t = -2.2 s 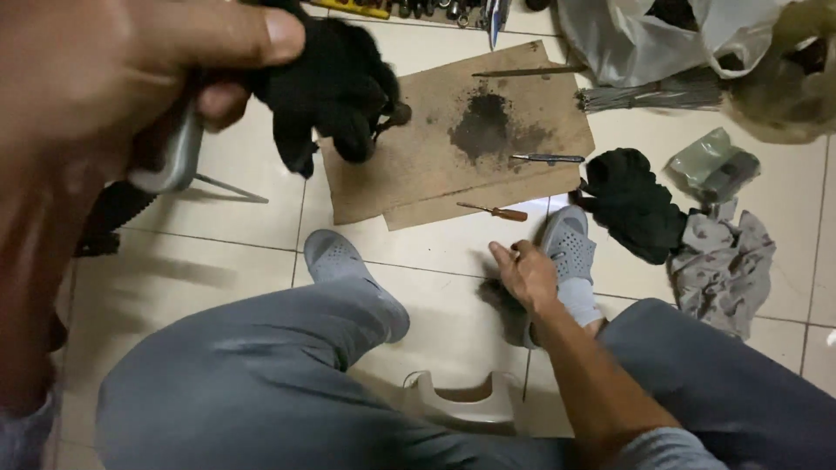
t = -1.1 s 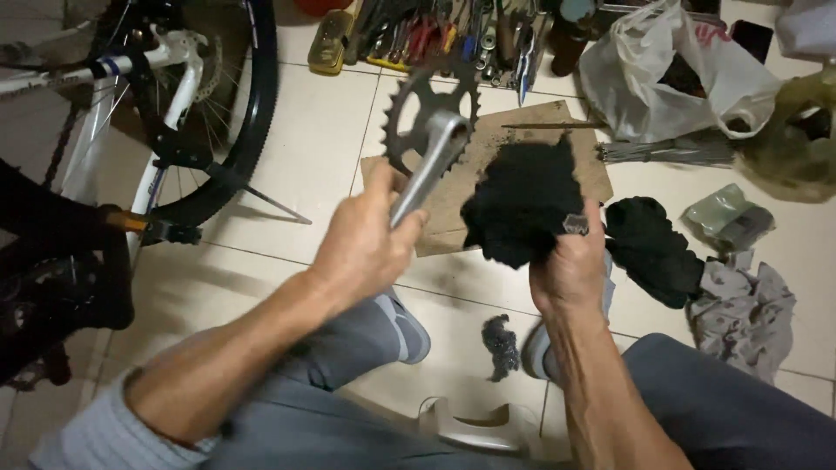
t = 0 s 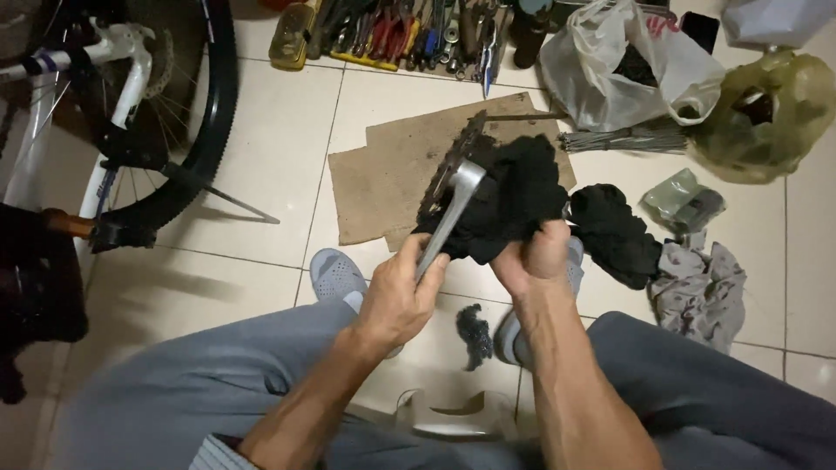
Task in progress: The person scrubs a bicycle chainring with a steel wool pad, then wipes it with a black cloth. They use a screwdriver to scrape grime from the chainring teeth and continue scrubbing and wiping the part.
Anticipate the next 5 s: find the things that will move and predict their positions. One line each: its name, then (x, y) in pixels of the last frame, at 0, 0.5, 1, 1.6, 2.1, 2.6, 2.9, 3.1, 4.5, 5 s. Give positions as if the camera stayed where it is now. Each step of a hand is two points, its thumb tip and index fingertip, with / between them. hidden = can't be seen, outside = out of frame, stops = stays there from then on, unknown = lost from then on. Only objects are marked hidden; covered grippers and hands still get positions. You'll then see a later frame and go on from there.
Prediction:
silver crank arm with chainring: (455, 183) (466, 226) (471, 205) (465, 210) (457, 196) (417, 166) (420, 185) (425, 194) (442, 194) (443, 195)
black cloth with printed logo: (512, 198) (502, 200) (505, 194) (497, 228) (465, 271) stops
small orange-handled screwdriver: (493, 237) (493, 237) (493, 237) (493, 237) (493, 237) (493, 237) (493, 237) (493, 237) (459, 182) (456, 184)
left hand: (444, 258)/(436, 244) (456, 271)/(447, 248) (456, 271)/(448, 249) (453, 265)/(445, 248) (443, 265)/(437, 249) (390, 227)/(382, 225) (392, 217)/(402, 205) (407, 225)/(406, 230) (436, 225)/(428, 232) (437, 228)/(428, 235)
right hand: (486, 190)/(498, 160) (491, 187)/(505, 181) (500, 210)/(512, 190) (491, 221)/(487, 210) (469, 304)/(480, 276) (503, 275)/(514, 269) (581, 199)/(554, 189) (513, 231)/(509, 220) (466, 187)/(459, 189) (459, 189)/(454, 189)

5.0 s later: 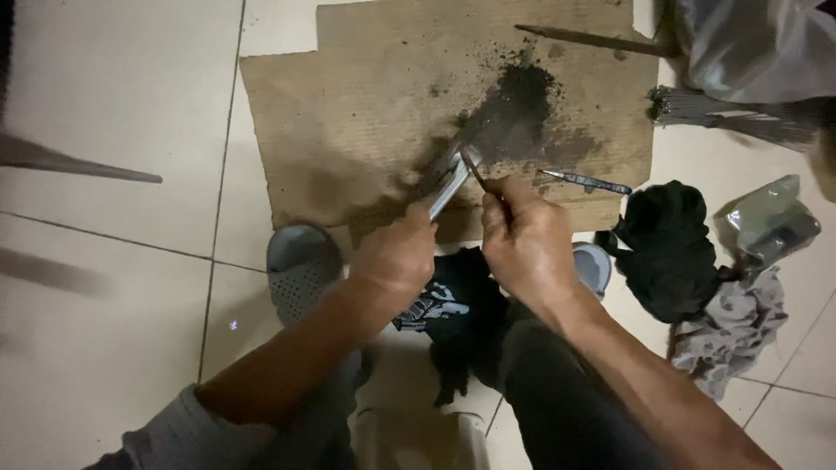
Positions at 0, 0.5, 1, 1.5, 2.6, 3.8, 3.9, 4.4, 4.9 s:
silver crank arm with chainring: (451, 172) (455, 176) (450, 167) (450, 152) (457, 173) (457, 182) (457, 185) (450, 177) (459, 192)
small orange-handled screwdriver: (483, 183) (494, 185) (476, 186) (468, 175) (477, 191) (492, 177) (490, 185) (483, 187) (498, 192)
left hand: (434, 230)/(418, 231) (441, 230)/(430, 229) (439, 230)/(424, 228) (442, 236)/(422, 203) (467, 236)/(459, 237) (459, 259)/(450, 252) (463, 257)/(450, 256) (445, 252)/(436, 251) (450, 258)/(429, 261)
right hand: (487, 199)/(477, 191) (497, 201)/(490, 194) (482, 207)/(476, 200) (471, 193)/(475, 192) (488, 202)/(474, 190) (501, 192)/(488, 189) (504, 194)/(485, 193) (496, 191)/(477, 199) (511, 201)/(490, 204)

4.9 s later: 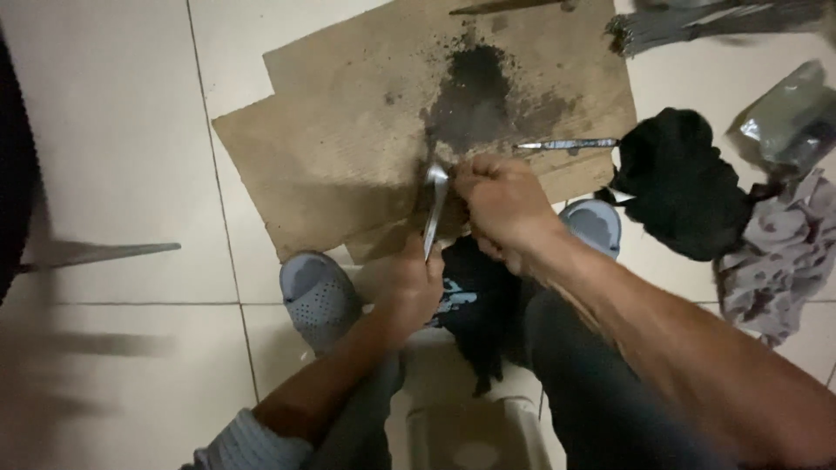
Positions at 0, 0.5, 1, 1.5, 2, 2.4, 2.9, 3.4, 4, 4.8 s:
small orange-handled screwdriver: (453, 179) (448, 178) (447, 194) (458, 182) (448, 200) (448, 186) (460, 188) (443, 185) (442, 194) (444, 177)
right hand: (467, 184)/(451, 192) (467, 197)/(448, 200) (463, 197)/(450, 196) (449, 189)/(439, 184) (448, 199)/(441, 200) (448, 194)/(437, 200) (454, 203)/(459, 198) (446, 196)/(437, 189) (450, 196)/(443, 189) (465, 212)/(457, 200)

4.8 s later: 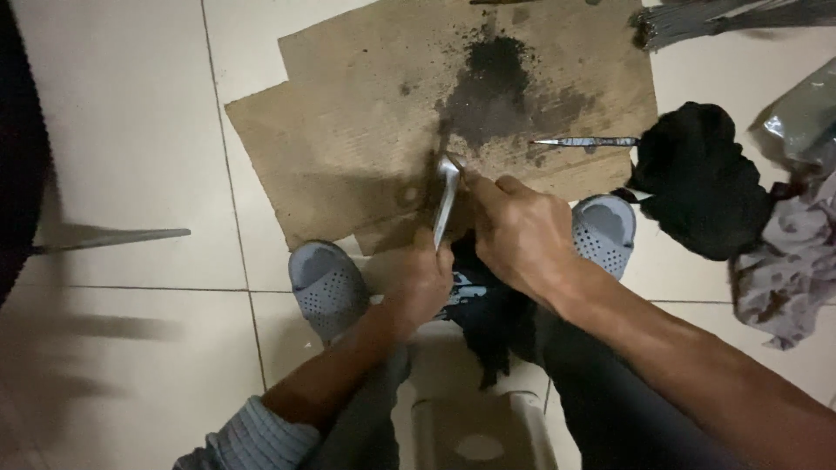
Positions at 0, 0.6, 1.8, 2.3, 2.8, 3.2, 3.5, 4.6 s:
silver crank arm with chainring: (444, 178) (448, 178) (450, 179) (434, 170) (425, 170) stops
small orange-handled screwdriver: (462, 171) (476, 180) (486, 172) (490, 185) (495, 176) (472, 166) (475, 169) (481, 164)
left hand: (449, 247)/(438, 259) (452, 249)/(440, 261) (447, 245)/(439, 258) (421, 240)/(416, 221) (411, 218)/(397, 231) (399, 224)/(399, 221) (416, 219)/(390, 233) (410, 214)/(390, 231)
right hand: (483, 208)/(475, 195) (485, 198)/(485, 197) (491, 192)/(484, 191) (497, 195)/(491, 182) (500, 177)/(493, 175) (480, 169)/(474, 172) (482, 167)/(478, 173) (495, 171)/(500, 170)

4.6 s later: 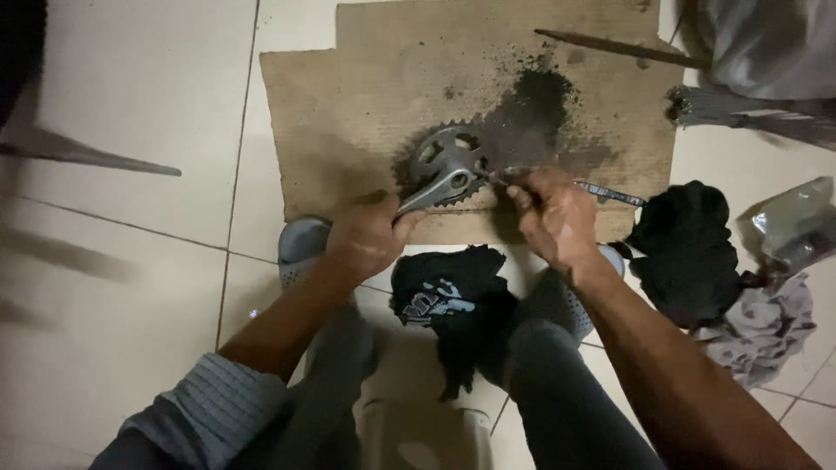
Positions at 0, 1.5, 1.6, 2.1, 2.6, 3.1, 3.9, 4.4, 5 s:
small orange-handled screwdriver: (499, 181) (495, 175) (481, 168) (490, 170) (489, 171) (489, 174) (497, 162) (508, 151) (504, 174)
right hand: (511, 192)/(515, 192) (496, 181)/(496, 186) (490, 178)/(488, 180) (496, 180)/(495, 186) (484, 176)/(481, 184) (491, 178)/(488, 184) (516, 182)/(520, 169) (525, 189)/(537, 165) (512, 185)/(515, 189)

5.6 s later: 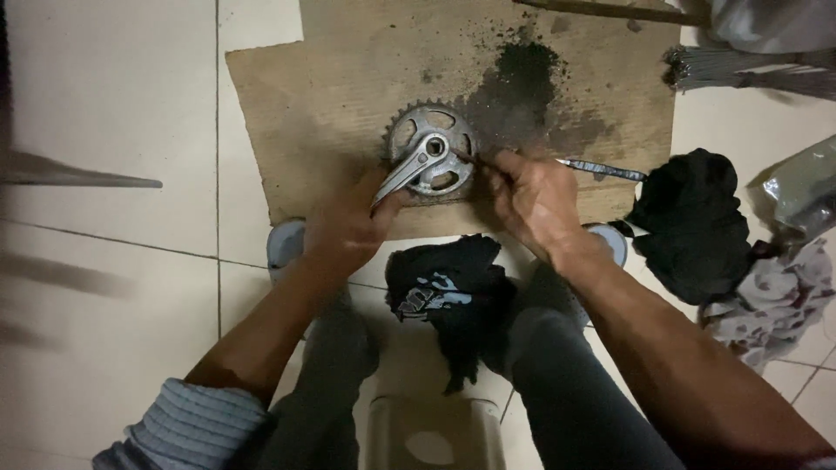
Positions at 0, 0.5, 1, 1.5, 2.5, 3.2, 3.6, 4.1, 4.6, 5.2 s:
silver crank arm with chainring: (428, 151) (425, 161) (426, 162) (425, 166) (437, 185) (436, 191) stops
small orange-handled screwdriver: (481, 162) (476, 170) (483, 170) (504, 167) (493, 149) (487, 151) (491, 152) (471, 151) (457, 162) (452, 161)
left hand: (408, 205)/(390, 181) (407, 205)/(389, 203) (410, 217)/(393, 207) (400, 224)/(378, 218) (407, 233)/(389, 211) (403, 239)/(389, 215) (405, 237)/(389, 212) (412, 239)/(396, 212) (412, 235)/(395, 209) (418, 240)/(404, 213)
right hand: (493, 180)/(493, 180) (490, 212)/(498, 195) (494, 202)/(501, 194) (516, 177)/(508, 168) (509, 166)/(505, 162) (502, 162)/(511, 165) (504, 161)/(506, 166) (488, 162)/(492, 162) (471, 170)/(478, 174) (467, 174)/(464, 174)

